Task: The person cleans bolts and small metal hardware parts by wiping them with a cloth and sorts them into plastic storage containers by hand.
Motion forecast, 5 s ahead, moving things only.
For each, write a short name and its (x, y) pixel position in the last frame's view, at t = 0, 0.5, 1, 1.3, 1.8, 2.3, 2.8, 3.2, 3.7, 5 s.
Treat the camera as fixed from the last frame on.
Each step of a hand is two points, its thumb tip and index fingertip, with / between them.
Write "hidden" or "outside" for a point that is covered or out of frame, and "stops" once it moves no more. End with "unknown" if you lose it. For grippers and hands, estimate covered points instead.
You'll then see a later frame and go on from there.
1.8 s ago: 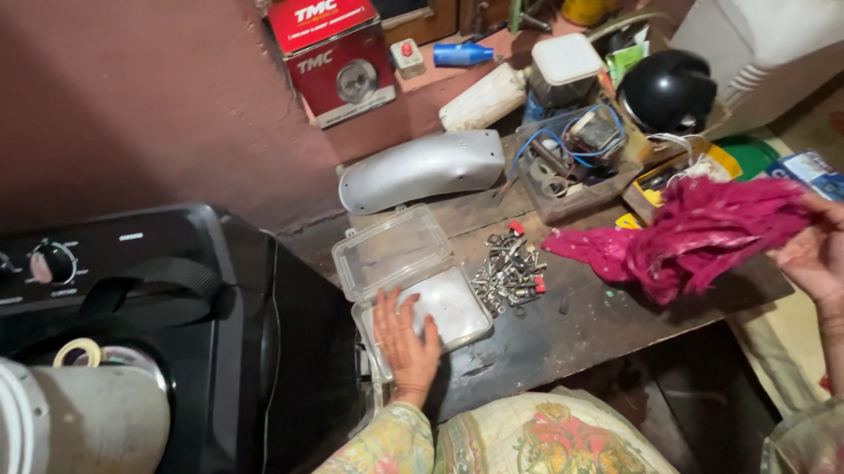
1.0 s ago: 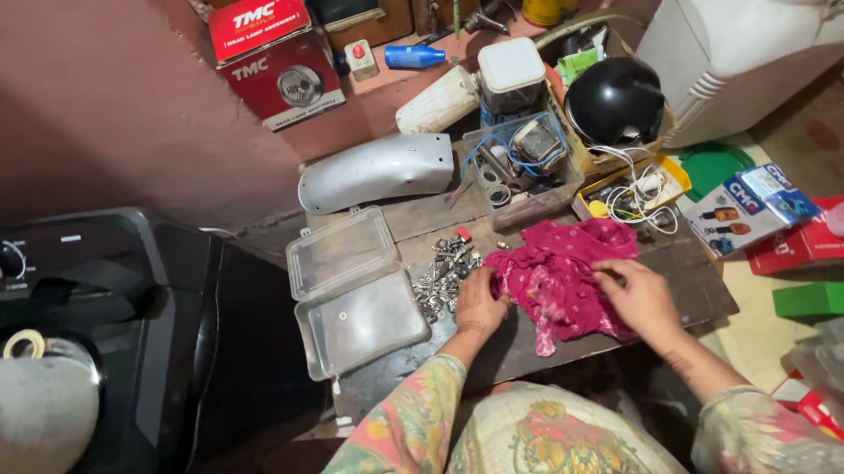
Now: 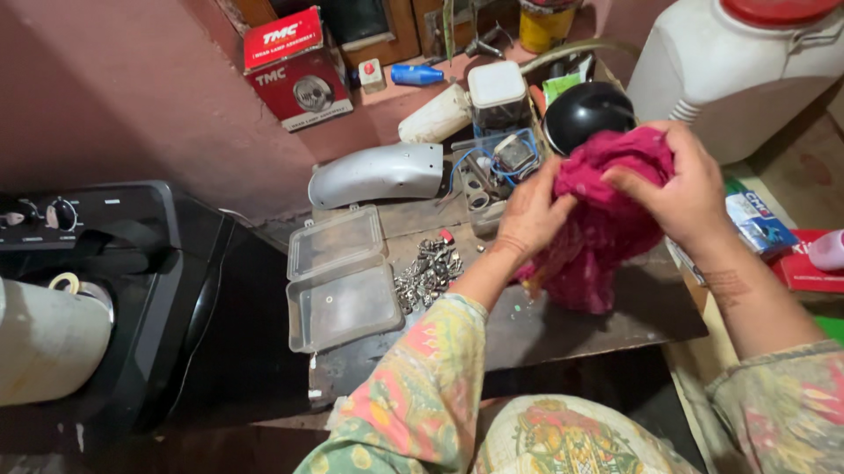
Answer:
pink patterned cloth: (607, 204) (697, 139) (637, 212) (665, 185) (692, 246) (589, 281) (589, 281) (589, 281) (562, 283) (545, 279)
small black nut: hidden hidden hidden (573, 297) (563, 291) (556, 286) (530, 294) (531, 296) (531, 296) (512, 264)
left hand: (571, 196)/(557, 154) (611, 141)/(596, 103) (574, 215)/(556, 190) (667, 181)/(670, 135) (642, 219)/(638, 193) (499, 324)/(503, 303) (498, 330)/(504, 302) (465, 336)/(463, 326) (508, 314)/(507, 305) (467, 280)/(477, 271)
right hand: (629, 156)/(635, 138) (774, 114)/(771, 95) (749, 163)/(742, 164) (649, 266)/(651, 255) (559, 312)/(556, 294) (556, 296)/(554, 283) (529, 299)/(530, 287) (549, 279)/(547, 258) (560, 279)/(567, 272) (506, 275)/(508, 263)

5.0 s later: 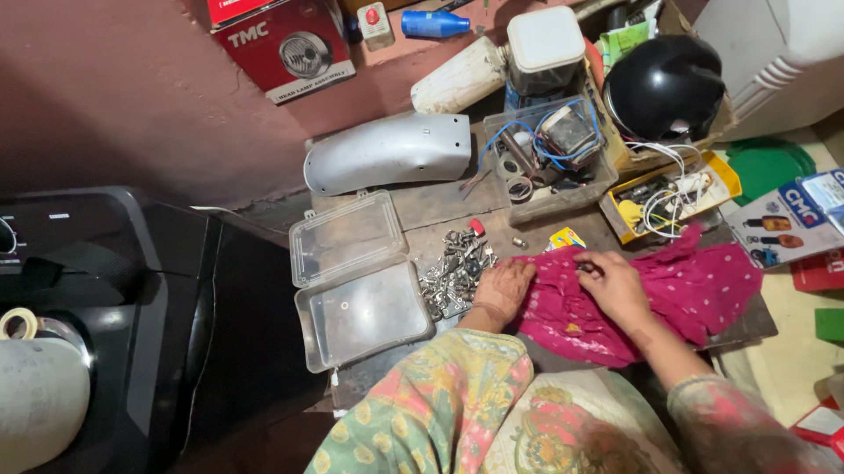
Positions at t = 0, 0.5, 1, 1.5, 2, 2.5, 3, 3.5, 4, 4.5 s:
pink patterned cloth: (640, 298) (635, 291) (638, 297) (611, 291) (618, 295) (629, 295) stops
small black nut: (584, 269) hidden hidden hidden (376, 294) stops
dark hex bolt: hidden hidden hidden hidden hidden hidden hidden (541, 290) (385, 300) (381, 314)
left hand: (523, 281)/(533, 270) (533, 296)/(547, 274) (530, 298)/(547, 276) (409, 294)/(415, 295) (482, 310)/(475, 280) (516, 326)/(521, 292) (518, 319)/(523, 284) (521, 284)/(538, 291) (395, 300)/(389, 297) (515, 316)/(523, 296)
right hand: (575, 281)/(577, 265) (586, 286)/(586, 275) (581, 277)/(586, 270) (479, 263)/(481, 254) (539, 268)/(536, 257) (527, 298)/(526, 262) (581, 307)/(569, 294) (553, 294)/(552, 277) (519, 244)/(516, 230) (539, 295)/(542, 285)

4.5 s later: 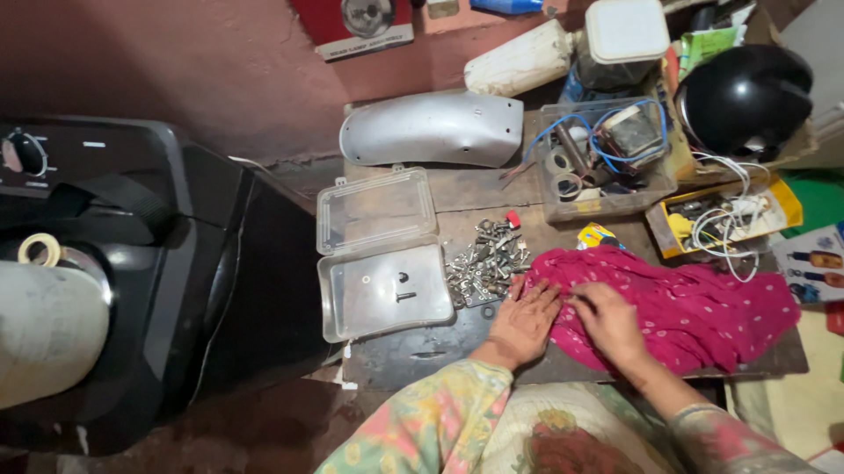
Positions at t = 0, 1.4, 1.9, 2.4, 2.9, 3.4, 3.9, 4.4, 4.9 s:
short silver metal sleeve: hidden (516, 289) (413, 275) stops
few silver bolts: hidden hidden hidden (496, 258) (577, 286) (580, 285) (583, 284) (586, 284) (578, 288)
left hand: (543, 320)/(553, 300) (528, 294)/(523, 271) (419, 282)/(408, 270) (442, 277)/(439, 267) (511, 293)/(509, 278) (549, 293)/(551, 281) (540, 310)/(548, 299) (547, 313)/(554, 305) (548, 346)/(551, 343)
right hand: (572, 302)/(577, 292) (539, 286)/(537, 279) (516, 251)/(517, 234) (492, 266)/(493, 253) (585, 294)/(578, 286) (589, 303)/(592, 295) (585, 298)/(578, 294) (609, 280)/(609, 272) (567, 305)/(585, 275)

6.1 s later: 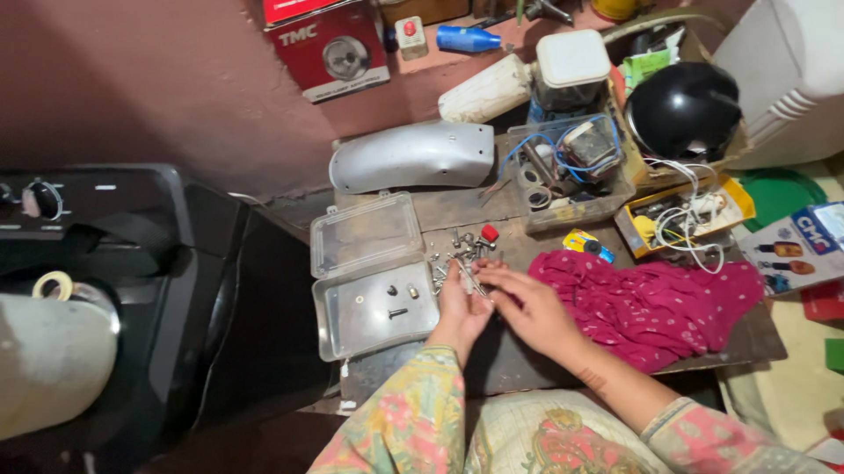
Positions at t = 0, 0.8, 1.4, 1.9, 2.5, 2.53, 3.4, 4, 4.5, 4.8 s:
pink patterned cloth: (649, 308) (649, 308) (649, 308) (649, 308) (649, 308) (649, 308) (624, 296) (606, 308) (612, 301) (604, 300)
few silver bolts: (472, 280) (392, 294) stops
handful of mixed bolts and screws: hidden hidden hidden (454, 269) (546, 268) (549, 278) (568, 281) (581, 284) stops
left hand: (452, 260)/(483, 263) (451, 276)/(458, 272) (384, 286)/(369, 285) (378, 302)/(353, 286) (473, 300)/(476, 291) (484, 303)/(486, 295) (557, 317)/(552, 276) (553, 335)/(544, 286) (558, 321)/(548, 279) (565, 284)/(549, 261)
right hand: (500, 293)/(493, 275) (584, 286)/(587, 281) (453, 314)/(444, 260) (459, 290)/(446, 276) (547, 276)/(536, 273) (553, 282)/(542, 279) (563, 292)/(563, 285) (590, 315)/(584, 285) (617, 298)/(611, 279) (650, 281)/(654, 262)

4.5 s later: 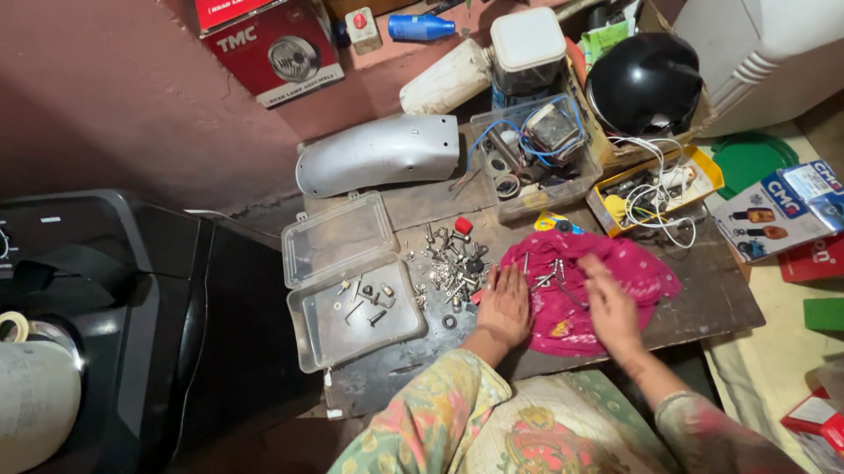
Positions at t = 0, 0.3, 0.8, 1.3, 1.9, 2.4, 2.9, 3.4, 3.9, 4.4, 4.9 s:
handful of mixed bolts and screws: (547, 274) (547, 274) (547, 274) (555, 271) (451, 284) (372, 311) stops
long thin metal pin: hidden hidden hidden hidden (534, 291) (539, 280) (543, 264) (568, 255) stops
left hand: (534, 313)/(521, 271) (538, 274)/(520, 252) (525, 259)/(517, 253) (542, 283)/(540, 273) (439, 270)/(448, 277) (447, 292)/(443, 278) (524, 293)/(526, 275) (546, 263)/(546, 261) (550, 261)/(540, 252) (545, 264)/(550, 257) (545, 248)/(544, 246)
right hand: (587, 285)/(580, 266) (617, 265)/(620, 245) (575, 284)/(582, 260) (557, 281)/(558, 260) (551, 285)/(547, 266) (542, 290)/(546, 264) (559, 275)/(559, 265) (580, 264)/(579, 267) (591, 260)/(592, 260) (585, 277)/(582, 291) (574, 300)/(580, 291)

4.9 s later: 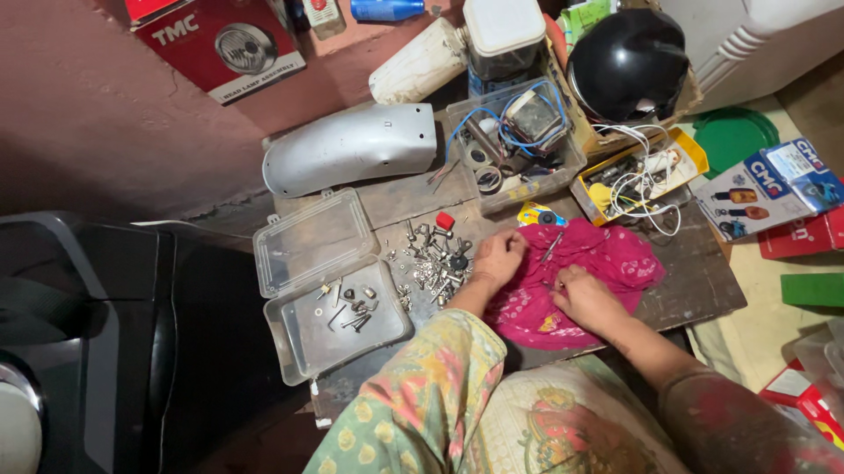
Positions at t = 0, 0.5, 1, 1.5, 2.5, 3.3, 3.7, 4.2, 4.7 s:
pink patterned cloth: (570, 282) (551, 279) stops
long thin metal pin: (553, 245) (545, 238) (483, 270) (340, 299) stops
thin dark metal rod: (554, 288) (597, 272) (535, 253) (535, 243) hidden hidden hidden hidden hidden
left hand: (524, 244)/(522, 242) (546, 244)/(531, 226) (486, 251)/(489, 257) (323, 286)/(335, 289) (343, 322)/(340, 316) (364, 322)/(364, 314) (363, 323)/(364, 314) (364, 321)/(367, 314) (439, 305)/(444, 299)
right hand: (554, 296)/(560, 286) (592, 250)/(599, 274) (550, 259)/(561, 276) (529, 259)/(547, 256) (415, 308)/(401, 257) (405, 293)/(404, 270) (404, 298)/(401, 274) (410, 264)/(413, 255) (500, 263)/(503, 261)

